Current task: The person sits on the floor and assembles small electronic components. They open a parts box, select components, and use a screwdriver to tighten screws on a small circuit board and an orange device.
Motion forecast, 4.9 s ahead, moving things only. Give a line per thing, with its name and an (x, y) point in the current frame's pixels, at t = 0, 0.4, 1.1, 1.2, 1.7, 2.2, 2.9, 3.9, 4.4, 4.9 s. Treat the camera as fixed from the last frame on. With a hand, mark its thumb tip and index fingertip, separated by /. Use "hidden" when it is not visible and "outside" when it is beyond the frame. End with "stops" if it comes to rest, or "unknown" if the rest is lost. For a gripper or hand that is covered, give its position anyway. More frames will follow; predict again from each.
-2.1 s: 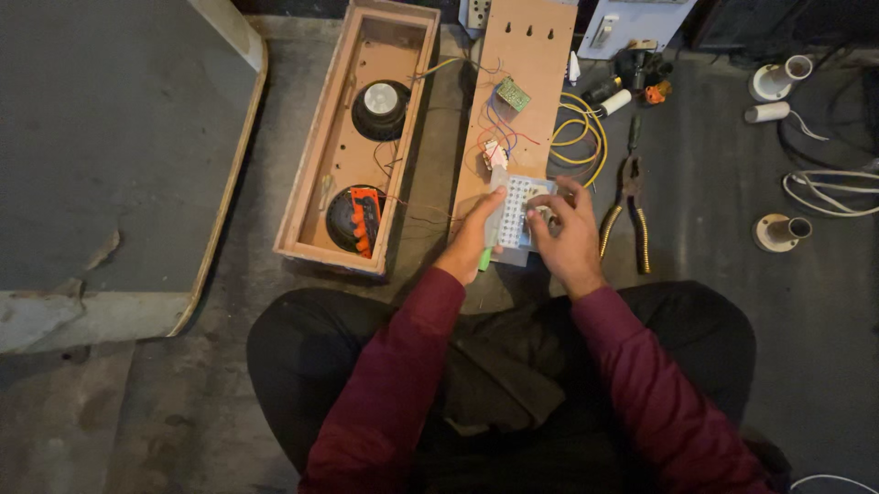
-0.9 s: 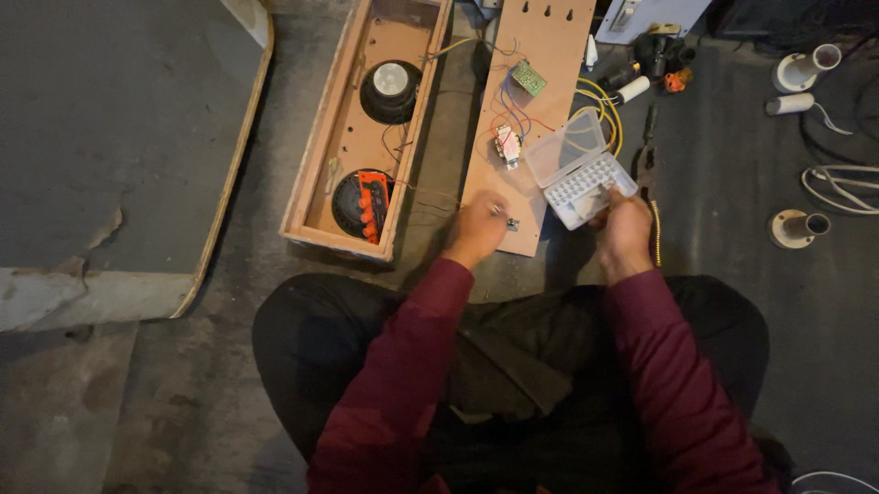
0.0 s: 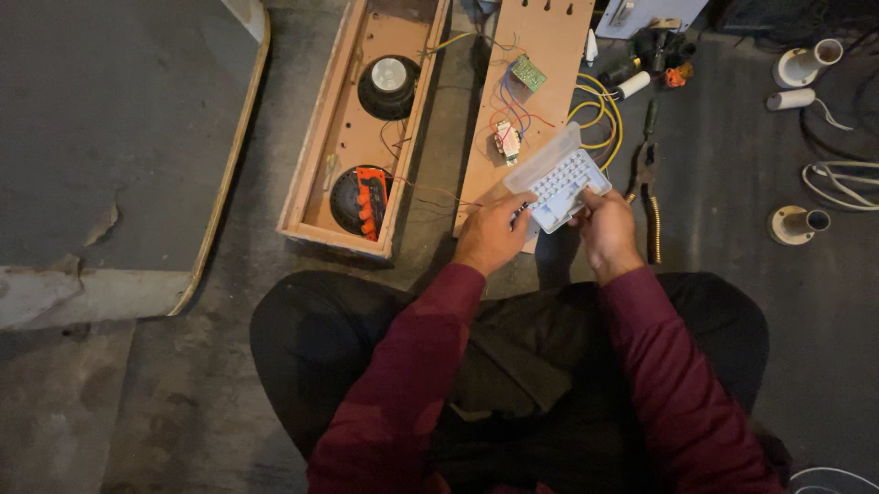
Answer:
clear plastic screwdriver bit case: (563, 185) (553, 186) (521, 215) (520, 215) (522, 210) (513, 196) (526, 219) (535, 209) (627, 168) (618, 170)
green-handled screwdriver: (516, 217) (517, 214) (504, 200) (504, 202) (515, 205) (540, 231) (495, 199) (489, 225) (500, 206) (512, 211)
left hand: (528, 213)/(532, 196) (533, 211)/(530, 194) (514, 192)/(507, 188) (512, 197)/(509, 187) (523, 203)/(511, 193) (553, 212)/(551, 201) (510, 201)/(513, 207) (503, 191)/(506, 191) (511, 202)/(507, 201) (522, 211)/(516, 210)
right hand: (587, 190)/(578, 182) (578, 192)/(569, 188) (528, 214)/(524, 209) (527, 214)/(526, 211) (530, 213)/(530, 207) (549, 208)/(543, 208) (561, 199)/(525, 191) (541, 206)/(533, 199) (640, 177)/(632, 166) (533, 216)/(536, 207)

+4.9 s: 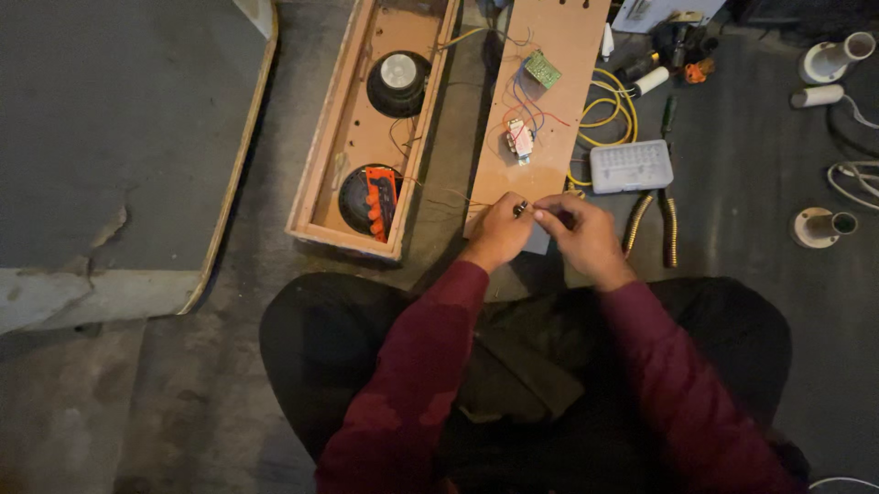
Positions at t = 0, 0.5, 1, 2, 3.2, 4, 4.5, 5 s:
green-handled screwdriver: (519, 209) (531, 204) (538, 203) (539, 204) (515, 204) (561, 230) (558, 229) (552, 228)
left hand: (530, 209)/(523, 207) (527, 213)/(538, 198) (537, 205)/(540, 199) (536, 211)/(538, 203) (514, 193)/(511, 196) (508, 234)/(468, 197) (517, 242)/(476, 186) (516, 243)/(475, 188)
right hand: (540, 214)/(544, 204) (561, 200)/(554, 191) (562, 196)/(554, 190) (557, 196)/(550, 193) (536, 223)/(523, 228) (569, 232)/(577, 229) (564, 229)/(574, 227) (555, 226)/(565, 231)

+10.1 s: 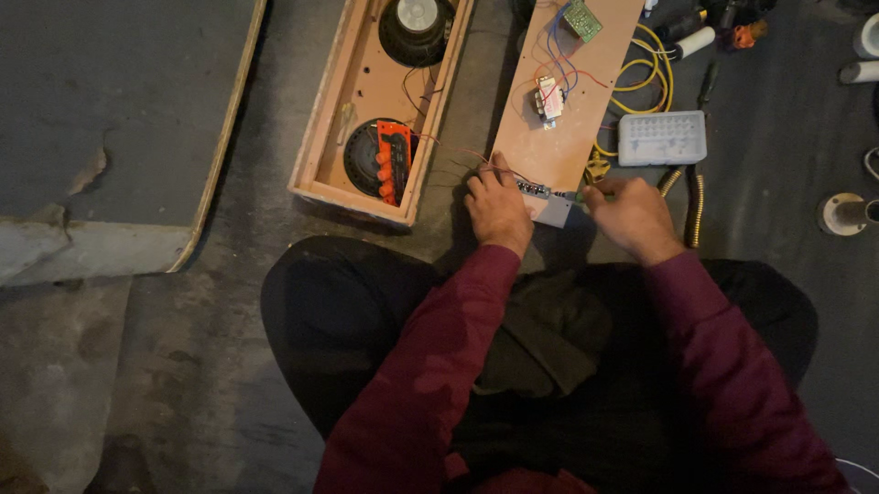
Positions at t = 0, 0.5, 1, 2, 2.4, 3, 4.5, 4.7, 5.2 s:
clear plastic screwdriver bit case: (662, 139) (662, 139) (662, 139) (662, 139) (662, 139) (662, 139) (662, 139) (662, 139) (630, 141)
green-handled screwdriver: (581, 198) (578, 200) (565, 197) (573, 199) (571, 198) (569, 197) (549, 189) (532, 167) (536, 182)
left hand: (531, 212)/(493, 153) (530, 212)/(494, 152) (528, 213)/(493, 153) (529, 212)/(494, 152) (531, 214)/(494, 153) (529, 213)/(493, 152) (555, 175)/(548, 176) (540, 172)/(542, 167) (554, 178)/(548, 171)
right hand: (587, 190)/(591, 193) (582, 196)/(589, 194) (566, 200)/(575, 204) (579, 191)/(588, 196) (575, 190)/(585, 196) (573, 196)/(576, 197) (558, 215)/(555, 189) (605, 178)/(627, 131) (603, 177)/(634, 105)

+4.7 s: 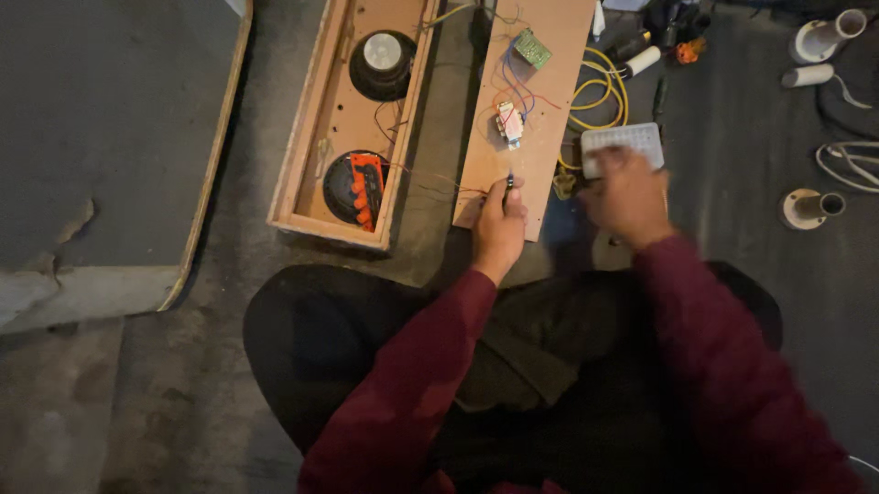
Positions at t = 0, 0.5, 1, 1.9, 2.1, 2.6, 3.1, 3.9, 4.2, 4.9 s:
clear plastic screwdriver bit case: (622, 147) (588, 162) (513, 203) (533, 204) (548, 197) (557, 184) (558, 181) (558, 183) (565, 191) (573, 202)
green-handled screwdriver: (508, 192) (514, 206) (505, 224) (504, 223) (492, 200) (518, 201) (532, 206) hidden hidden hidden
left hand: (516, 196)/(518, 192) (529, 201)/(524, 195) (519, 193)/(496, 176) (492, 185)/(507, 171) (500, 191)/(504, 183) (525, 205)/(518, 197) (537, 211)/(532, 198) (545, 224)/(547, 207) (545, 228)/(544, 213) (548, 241)/(537, 209)
right hand: (579, 198)/(593, 154) (575, 196)/(595, 130) (527, 208)/(528, 180) (575, 172)/(572, 157) (602, 147)/(598, 144) (599, 134)/(594, 136) (584, 160)/(591, 147) (596, 200)/(599, 196) (577, 220)/(580, 212) (590, 240)/(596, 234)

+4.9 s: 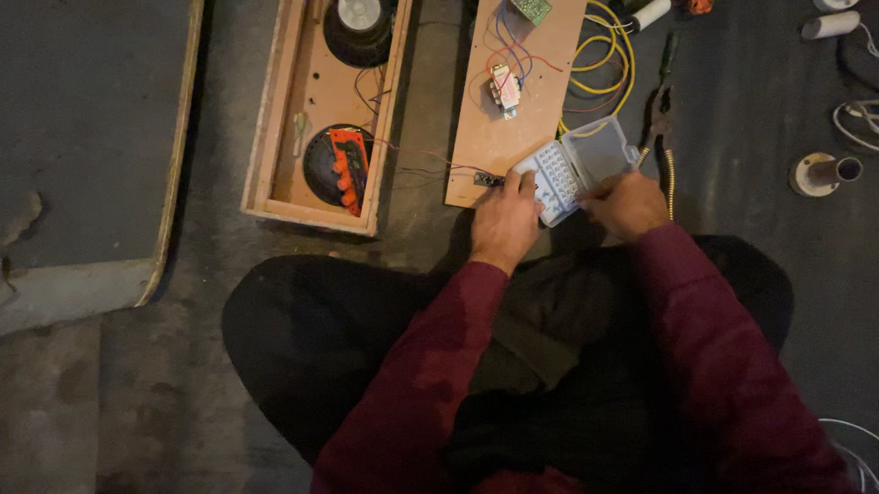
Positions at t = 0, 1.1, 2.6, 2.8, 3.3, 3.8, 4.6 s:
left hand: (541, 209)/(529, 174) (544, 208)/(530, 173) (543, 207)/(534, 173) (543, 208)/(534, 173) (550, 221)/(551, 195) stops
right hand: (585, 206)/(592, 198) (579, 203)/(592, 196) (574, 181)/(579, 173) (573, 177)/(581, 174) (577, 182)/(586, 174) (586, 184)/(592, 176) (577, 175)/(586, 167)

